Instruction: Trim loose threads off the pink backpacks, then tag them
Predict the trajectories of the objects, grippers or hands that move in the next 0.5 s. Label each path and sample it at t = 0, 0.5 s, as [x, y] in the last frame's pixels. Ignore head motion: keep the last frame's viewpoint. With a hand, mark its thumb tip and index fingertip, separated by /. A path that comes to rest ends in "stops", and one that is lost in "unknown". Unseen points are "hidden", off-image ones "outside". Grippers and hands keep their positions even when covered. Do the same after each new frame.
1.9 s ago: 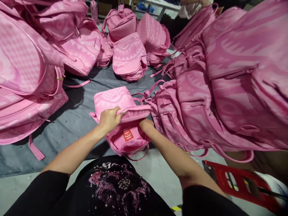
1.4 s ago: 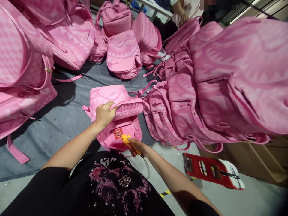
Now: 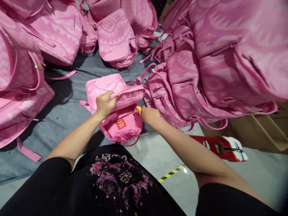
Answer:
yellow air gun with metal nozzle: [139, 109] [131, 138]
right hand: [135, 115]/[139, 115] [131, 138]/[137, 139]

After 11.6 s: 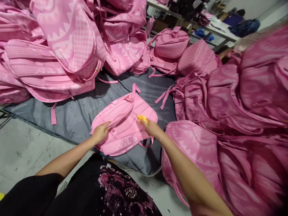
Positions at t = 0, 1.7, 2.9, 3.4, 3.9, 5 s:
pink patterned backpack: [124, 125] [138, 134] [141, 129] [144, 135] [145, 132] [151, 155]
yellow air gun with metal nozzle: [142, 119] [154, 177] [144, 166] [134, 180] [136, 179] [155, 194]
left hand: [109, 125]/[110, 120] [119, 131]/[115, 122] [115, 127]/[117, 128] [119, 131]/[122, 133] [131, 149]/[141, 142] [134, 130]/[141, 127]
right hand: [141, 117]/[142, 119] [152, 179]/[156, 184] [143, 173]/[144, 175] [132, 183]/[133, 184] [136, 184]/[136, 183] [153, 197]/[148, 189]

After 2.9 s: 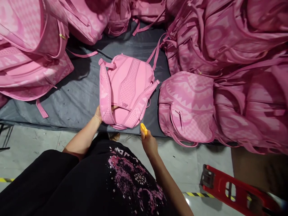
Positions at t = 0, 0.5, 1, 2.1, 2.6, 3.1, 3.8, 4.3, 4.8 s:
pink patterned backpack: [126, 91] [130, 94] [129, 92] [131, 105] [136, 108] [134, 102] [132, 98] [134, 97] [134, 94]
yellow air gun with metal nozzle: [144, 129] [136, 143] [138, 142] [156, 147] hidden hidden [144, 129] [148, 137] [168, 143]
left hand: [105, 103]/[108, 103] [110, 105]/[114, 106] [128, 119]/[136, 110] [121, 96]/[128, 90] [141, 104]/[146, 104] [137, 90]/[130, 91] [136, 85]/[130, 90] [142, 87]/[137, 90] [140, 90]/[137, 93]
right hand: [143, 135]/[145, 136] [135, 145]/[137, 146] [139, 146]/[139, 145] [154, 149]/[149, 145] unknown

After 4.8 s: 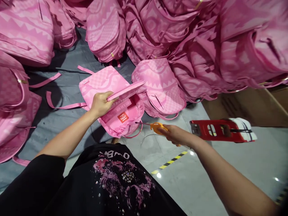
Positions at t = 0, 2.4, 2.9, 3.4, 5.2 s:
pink patterned backpack: [112, 100] [181, 81] stops
pink patterned backpack: [106, 30] [99, 52] [104, 109] [102, 112] [105, 110]
yellow air gun with metal nozzle: [158, 128] hidden [144, 120] [120, 90] [148, 129]
left hand: [115, 97]/[114, 100] [98, 24]/[90, 42] [79, 143]/[75, 142] [83, 124]/[83, 121] [110, 128]/[103, 119]

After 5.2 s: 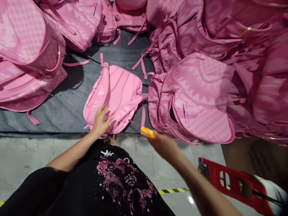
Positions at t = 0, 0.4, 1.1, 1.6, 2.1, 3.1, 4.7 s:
pink patterned backpack: [114, 99] [114, 103] [118, 97] [118, 96] [116, 98] [86, 99] [114, 104]
yellow air gun with metal nozzle: [148, 133] [126, 134] [129, 128] [128, 154] [114, 147] [119, 140] [107, 120]
left hand: [112, 116]/[109, 106] [96, 109]/[98, 110] [95, 101]/[103, 105] [103, 104]/[108, 107] [107, 127]/[112, 117] [102, 139]/[105, 130] [115, 103]/[118, 101]
right hand: [146, 134]/[150, 133] [124, 136]/[127, 136] [126, 130]/[130, 133] [125, 155]/[126, 155] [113, 151]/[115, 151] [117, 144]/[119, 145] [111, 125]/[115, 127]

